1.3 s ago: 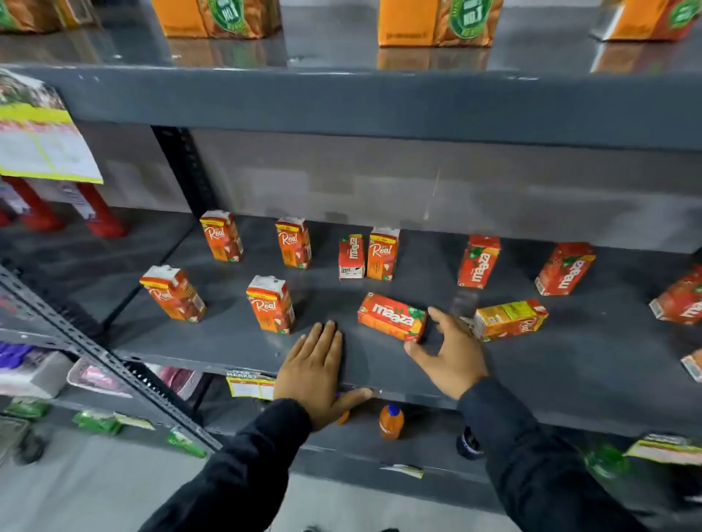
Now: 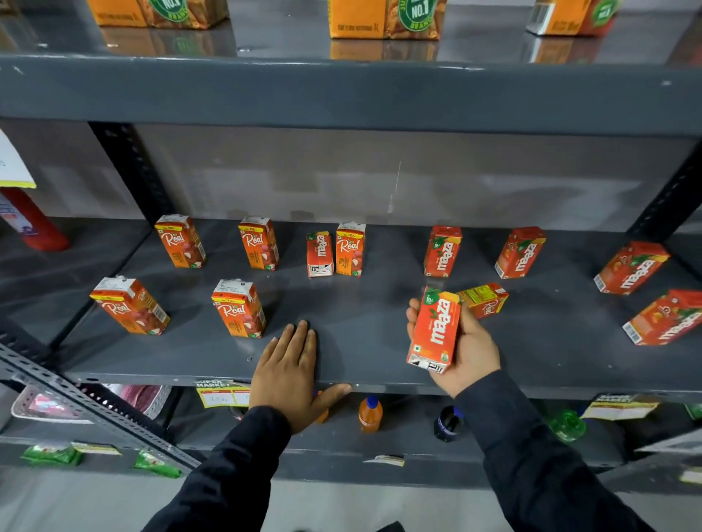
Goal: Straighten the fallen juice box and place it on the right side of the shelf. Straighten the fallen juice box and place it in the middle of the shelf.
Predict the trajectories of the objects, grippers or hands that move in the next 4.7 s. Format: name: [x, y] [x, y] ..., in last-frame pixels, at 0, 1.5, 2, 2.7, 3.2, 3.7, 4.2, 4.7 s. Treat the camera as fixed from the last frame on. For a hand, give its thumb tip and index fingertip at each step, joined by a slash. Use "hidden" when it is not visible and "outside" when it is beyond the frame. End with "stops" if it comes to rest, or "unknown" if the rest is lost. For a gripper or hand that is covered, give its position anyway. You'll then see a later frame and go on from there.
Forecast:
red Maaza juice box: [434, 330] [564, 314] [564, 312] [570, 312] stops
orange Real juice box: [482, 301] [482, 301] [482, 301] [465, 304] [452, 311] [455, 308] [455, 342] [385, 312]
left hand: [348, 382]/[309, 329] [355, 381]/[307, 325] [351, 379]/[305, 325] [353, 380]/[307, 323] [352, 379]/[308, 324] [353, 380]/[308, 324] [347, 391]/[307, 352] [346, 399]/[306, 355]
right hand: [461, 303]/[424, 302] [584, 297]/[580, 276] [574, 311]/[585, 275] [487, 322]/[482, 278] [480, 319]/[471, 284] [477, 300]/[480, 280] [477, 302]/[468, 307] [395, 282]/[397, 277]

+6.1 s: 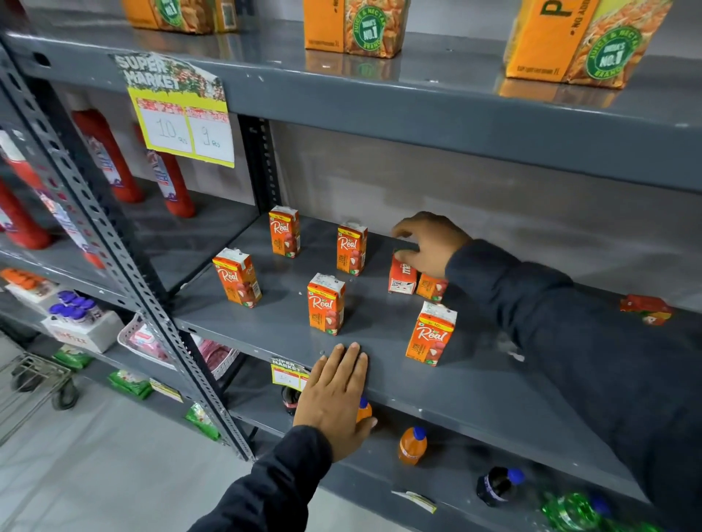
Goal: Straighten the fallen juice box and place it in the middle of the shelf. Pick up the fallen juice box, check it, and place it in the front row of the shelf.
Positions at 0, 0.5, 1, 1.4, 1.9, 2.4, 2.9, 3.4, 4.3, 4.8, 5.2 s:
red Maaza juice box: [404, 273] [404, 273] [397, 273] [410, 229] [491, 304] outside outside [487, 466] [538, 357] stops
left hand: [380, 411]/[367, 347] [373, 420]/[365, 344] [371, 416]/[365, 344] [377, 417]/[362, 343] [391, 420]/[360, 345] [396, 425]/[362, 347] stops
right hand: [396, 252]/[394, 233] [386, 250]/[398, 247] [377, 255]/[387, 246] [409, 200]/[426, 211] [506, 263]/[512, 292] [475, 479]/[481, 491] outside/[462, 469] [489, 508]/[501, 422] [530, 381]/[539, 354] [524, 382]/[547, 349] [514, 381]/[565, 346]

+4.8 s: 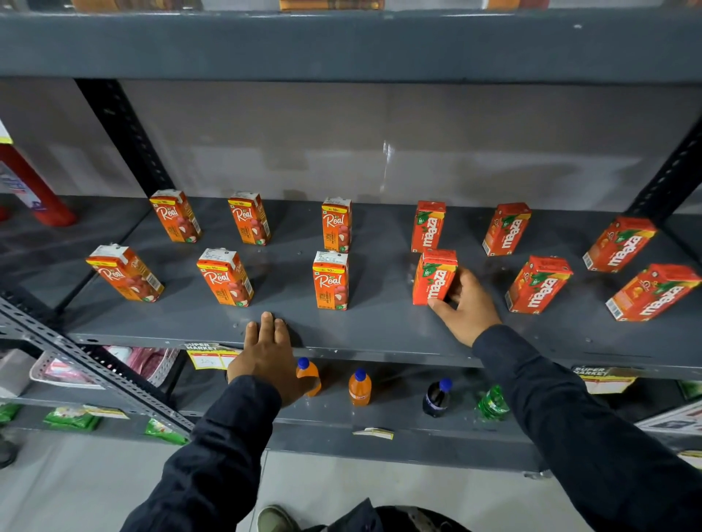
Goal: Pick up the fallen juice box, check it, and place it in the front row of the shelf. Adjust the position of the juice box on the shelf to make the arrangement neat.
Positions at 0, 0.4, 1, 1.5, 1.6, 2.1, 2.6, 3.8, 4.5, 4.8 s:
red Maaza juice box: [506, 229] [506, 229] [506, 229] [506, 229] [506, 229] [506, 229] [506, 229] [512, 230] [514, 229] [520, 229]
left hand: [319, 375]/[277, 313] [319, 375]/[277, 313] [318, 378]/[277, 312] [317, 376]/[276, 312] [317, 375]/[277, 313] [323, 377]/[278, 312] [324, 380]/[280, 312] [325, 384]/[278, 312] [325, 392]/[278, 313] [323, 391]/[277, 312]
right hand: [425, 303]/[441, 269] [415, 303]/[453, 262] [332, 312]/[353, 273] [373, 313]/[410, 281] [402, 304]/[457, 279] [406, 297]/[457, 268] [499, 299]/[569, 287] [518, 220]/[504, 207] [515, 211]/[506, 214] [526, 201]/[518, 188]

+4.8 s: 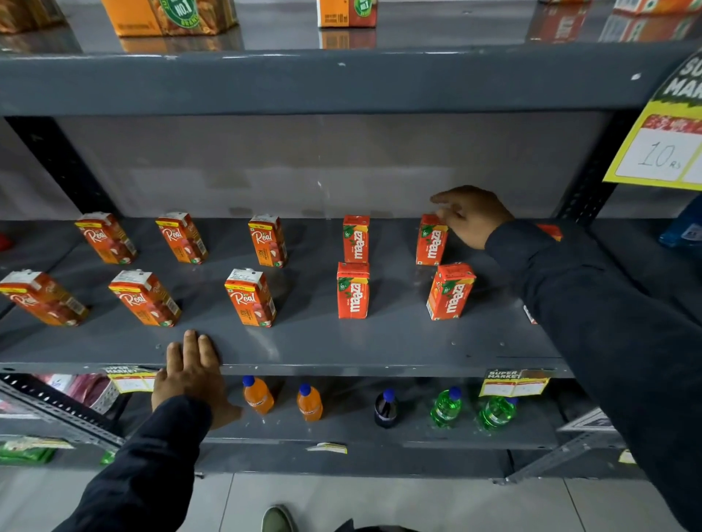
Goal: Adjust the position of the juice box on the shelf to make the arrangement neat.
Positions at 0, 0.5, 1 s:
right hand: [437, 212]/[432, 200] [441, 287]/[428, 267] [498, 270]/[490, 236]

